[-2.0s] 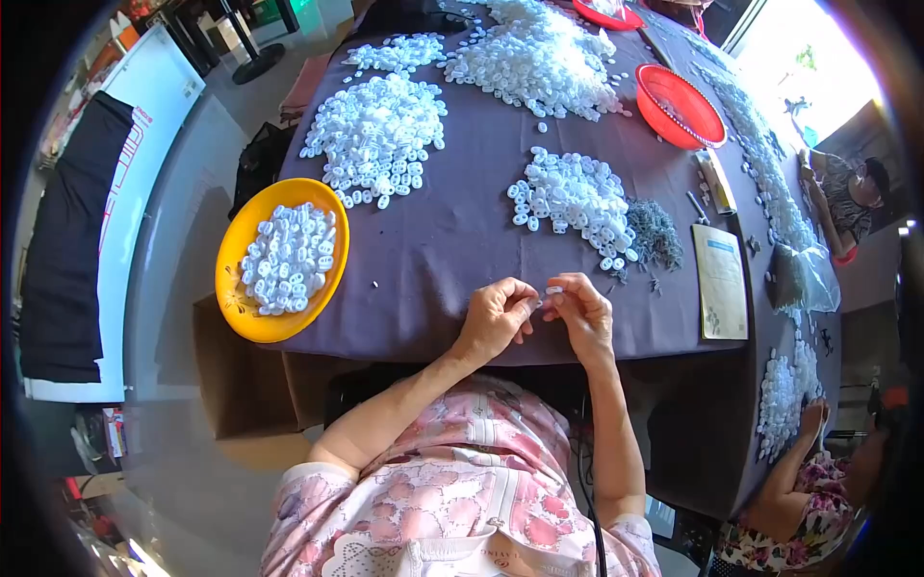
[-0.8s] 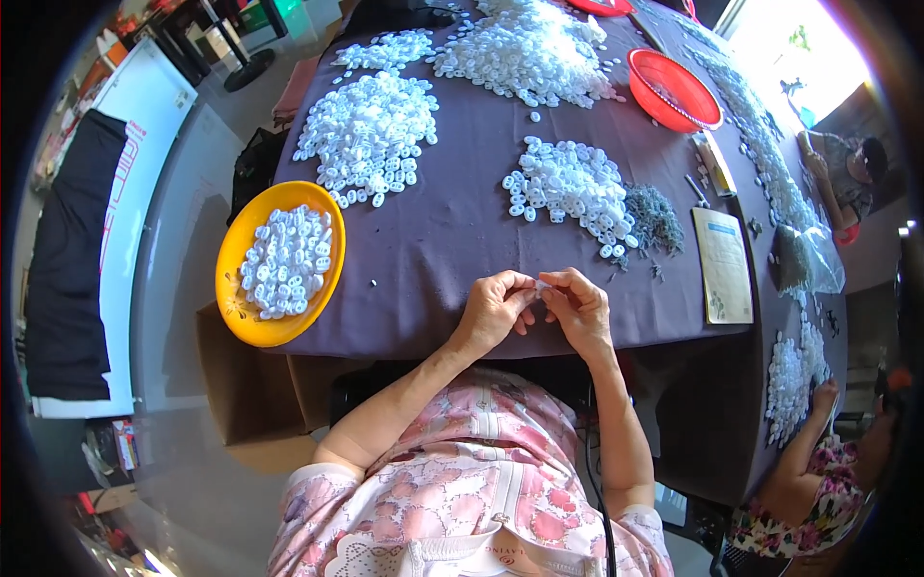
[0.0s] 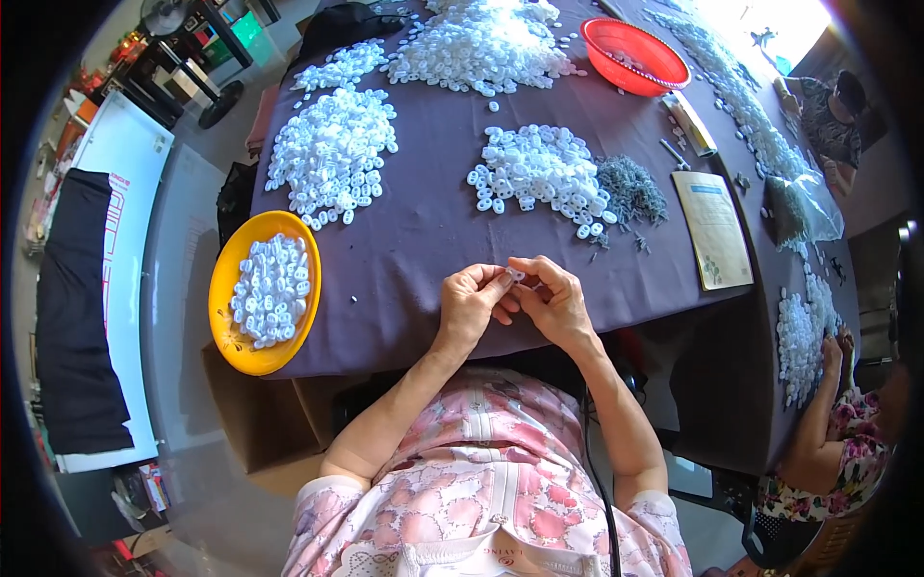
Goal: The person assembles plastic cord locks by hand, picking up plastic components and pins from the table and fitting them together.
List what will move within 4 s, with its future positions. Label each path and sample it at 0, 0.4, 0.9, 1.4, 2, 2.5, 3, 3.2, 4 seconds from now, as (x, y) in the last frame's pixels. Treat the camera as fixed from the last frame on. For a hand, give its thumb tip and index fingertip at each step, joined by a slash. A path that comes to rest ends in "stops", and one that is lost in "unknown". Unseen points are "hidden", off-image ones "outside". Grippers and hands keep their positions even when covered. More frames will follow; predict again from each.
white plastic cord lock half with pin: (511, 277) (511, 284) hidden hidden hidden hidden (507, 286) (513, 287) (313, 254)
white oval plastic cord lock half: (517, 274) (518, 280) hidden hidden hidden hidden (515, 286) (519, 287) (318, 250)
left hand: (507, 270)/(513, 276) (512, 279)/(516, 277) (509, 284)/(512, 280) (511, 290)/(511, 286) (510, 289)/(510, 288) (509, 289)/(509, 289) (505, 281)/(503, 287) (508, 282)/(506, 285) (310, 251)/(313, 252)
right hand: (516, 287)/(510, 265) (523, 288)/(515, 269) (528, 291)/(522, 279) (527, 291)/(521, 283) (526, 294)/(518, 283) (525, 292)/(519, 285) (514, 300)/(517, 276) (519, 298)/(519, 277) (600, 256)/(598, 249)

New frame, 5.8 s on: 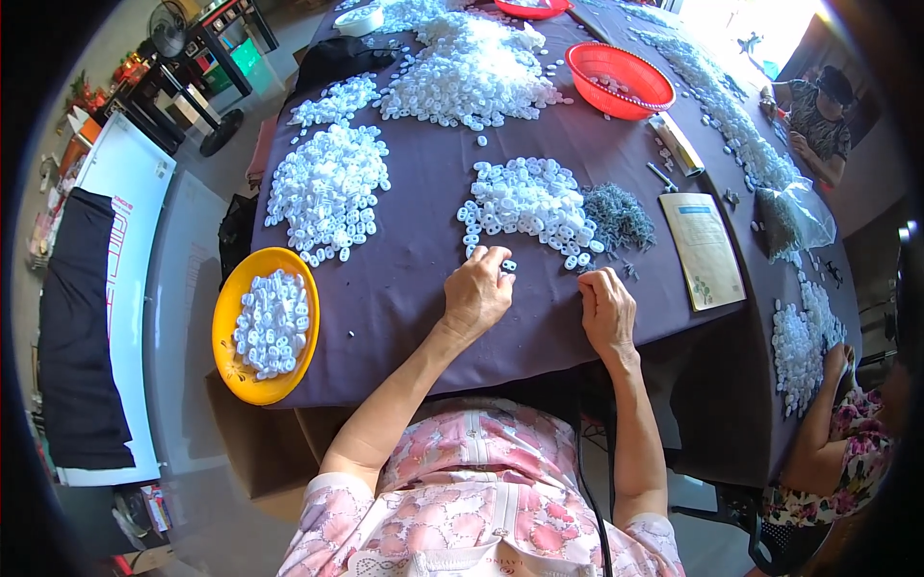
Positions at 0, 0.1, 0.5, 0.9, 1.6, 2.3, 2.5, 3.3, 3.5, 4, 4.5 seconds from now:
white oval plastic cord lock half: hidden hidden hidden (498, 290) (500, 316) (500, 320) (500, 321) (500, 324) (506, 317) stops
left hand: (507, 275)/(504, 257) (499, 280)/(496, 260) (514, 271)/(507, 266) (498, 288)/(491, 287) (500, 314)/(503, 316) (499, 316)/(502, 317) (500, 318)/(504, 318) (501, 321)/(501, 320) (505, 314)/(506, 313) stops
right hand: (585, 284)/(587, 282) (586, 284)/(588, 282) (584, 287)/(586, 285) (580, 288)/(579, 287) (515, 316)/(512, 314) (513, 319)/(510, 314) (512, 320)/(510, 315) (546, 303)/(541, 297) (592, 277)/(590, 271) (579, 267)/(579, 262) (574, 272)/(574, 268)

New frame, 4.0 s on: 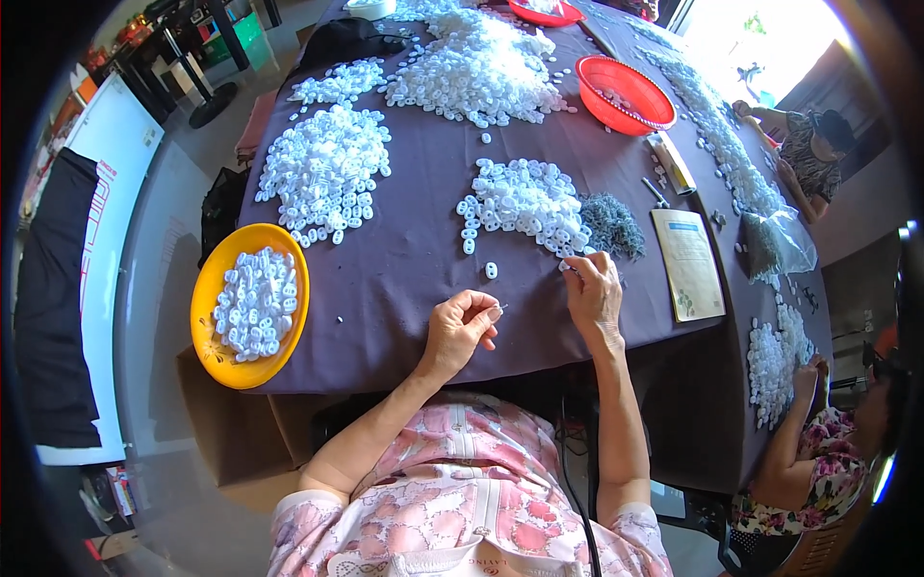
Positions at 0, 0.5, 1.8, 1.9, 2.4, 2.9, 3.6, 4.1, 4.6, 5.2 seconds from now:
white oval plastic cord lock half: (564, 265) (553, 274) (510, 299) (508, 300) (501, 303) (507, 308) hidden hidden hidden hidden
right hand: (571, 271)/(571, 265) (566, 275)/(566, 270) (515, 301)/(511, 290) (513, 302)/(509, 291) (502, 313)/(501, 295) (517, 313)/(514, 304) (517, 325)/(511, 315) stops

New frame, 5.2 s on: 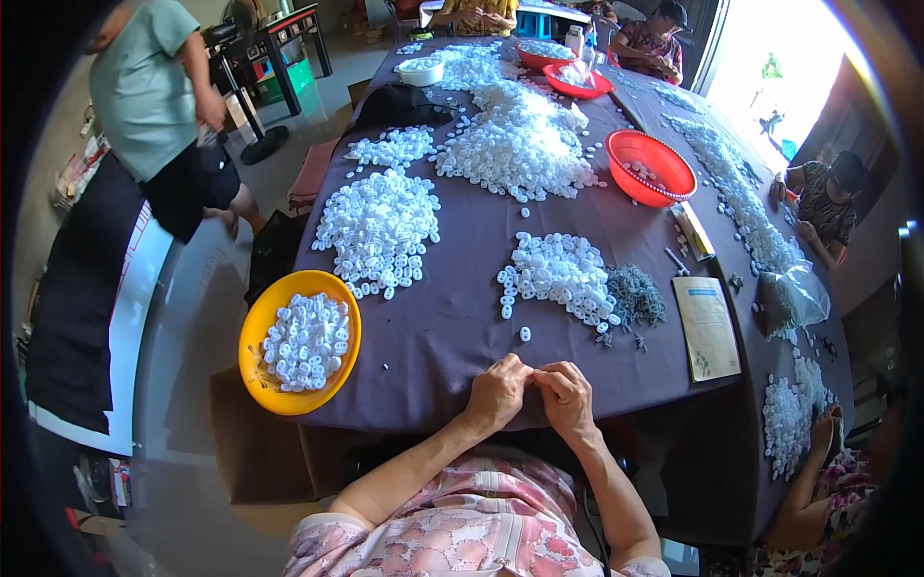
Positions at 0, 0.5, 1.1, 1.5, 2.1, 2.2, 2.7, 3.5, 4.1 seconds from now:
white oval plastic cord lock half: hidden (529, 375) (535, 377) (459, 335) hidden hidden hidden hidden hidden
white oval plastic cord lock half: hidden (534, 375) (538, 378) (464, 336) hidden hidden hidden hidden hidden
white oval plastic cord lock half: hidden hidden hidden hidden hidden hidden hidden (586, 334) (562, 349)
left hand: (528, 375)/(530, 376) (527, 368)/(528, 371) (531, 374)/(529, 374) (454, 338)/(454, 336) (310, 319)/(308, 318) (312, 316)/(309, 312) (537, 335)/(537, 332) (578, 332)/(577, 329) (555, 349)/(552, 346)
right hand: (542, 381)/(538, 375) (539, 382)/(538, 364) (537, 387)/(539, 369) (580, 367)/(579, 363) (609, 348)/(615, 351) (607, 353)/(613, 353) (588, 356)/(589, 351) stops

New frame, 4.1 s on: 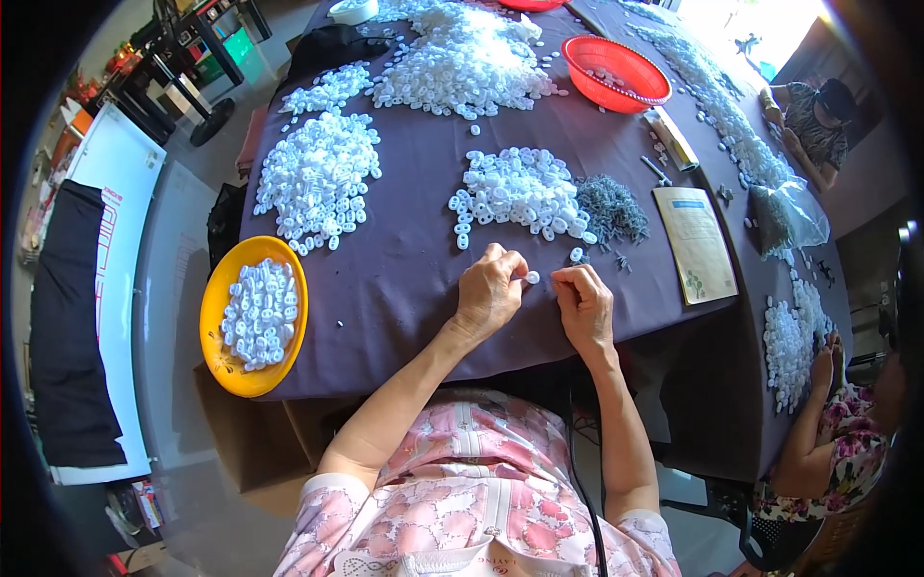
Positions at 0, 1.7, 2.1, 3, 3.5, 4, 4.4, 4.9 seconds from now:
white oval plastic cord lock half: (533, 277) (538, 275) (538, 275) (538, 275) (538, 275) (534, 275) (526, 296) (524, 293)
left hand: (524, 277)/(521, 274) (512, 293)/(514, 298) (513, 293)/(517, 298) (518, 298)/(520, 304) (510, 295)/(513, 299) stops
right hand: (560, 282)/(559, 277) (528, 300)/(526, 294) (524, 303)/(523, 297) (525, 303)/(528, 302) (552, 297)/(550, 286) (537, 281)/(543, 278) (526, 300)/(531, 301) (527, 298)/(526, 284)

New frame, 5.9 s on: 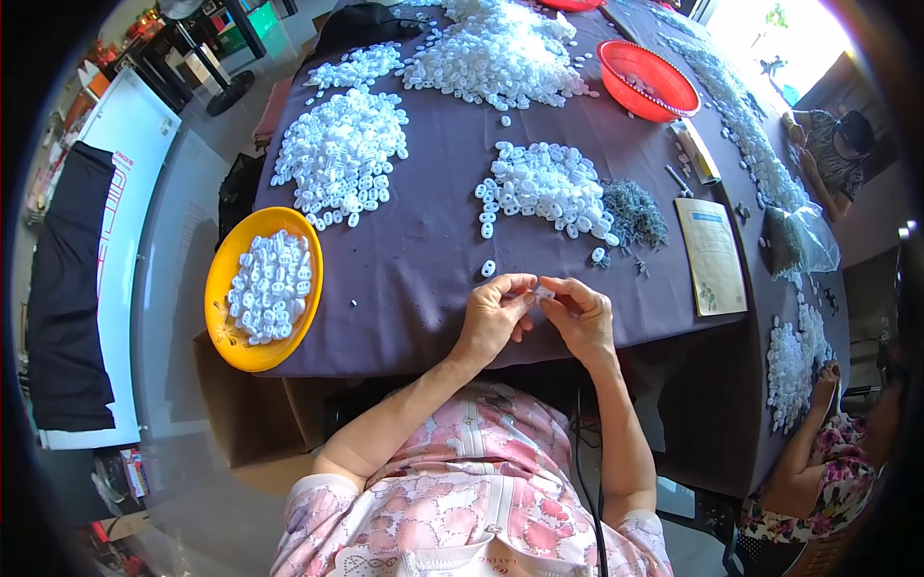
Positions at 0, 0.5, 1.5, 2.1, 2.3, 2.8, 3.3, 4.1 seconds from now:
left hand: (534, 291)/(541, 290) (535, 300)/(543, 293) (527, 306)/(525, 304) (533, 305)/(534, 299) (533, 306)/(533, 300) (530, 306)/(532, 303) (529, 307)/(531, 306) (531, 300)/(528, 298)
right hand: (545, 300)/(543, 281) (552, 306)/(548, 299) (548, 307)/(544, 299) (553, 306)/(548, 294) (548, 310)/(544, 299) (543, 309)/(543, 303) (545, 311)/(543, 304) (540, 316)/(542, 294)

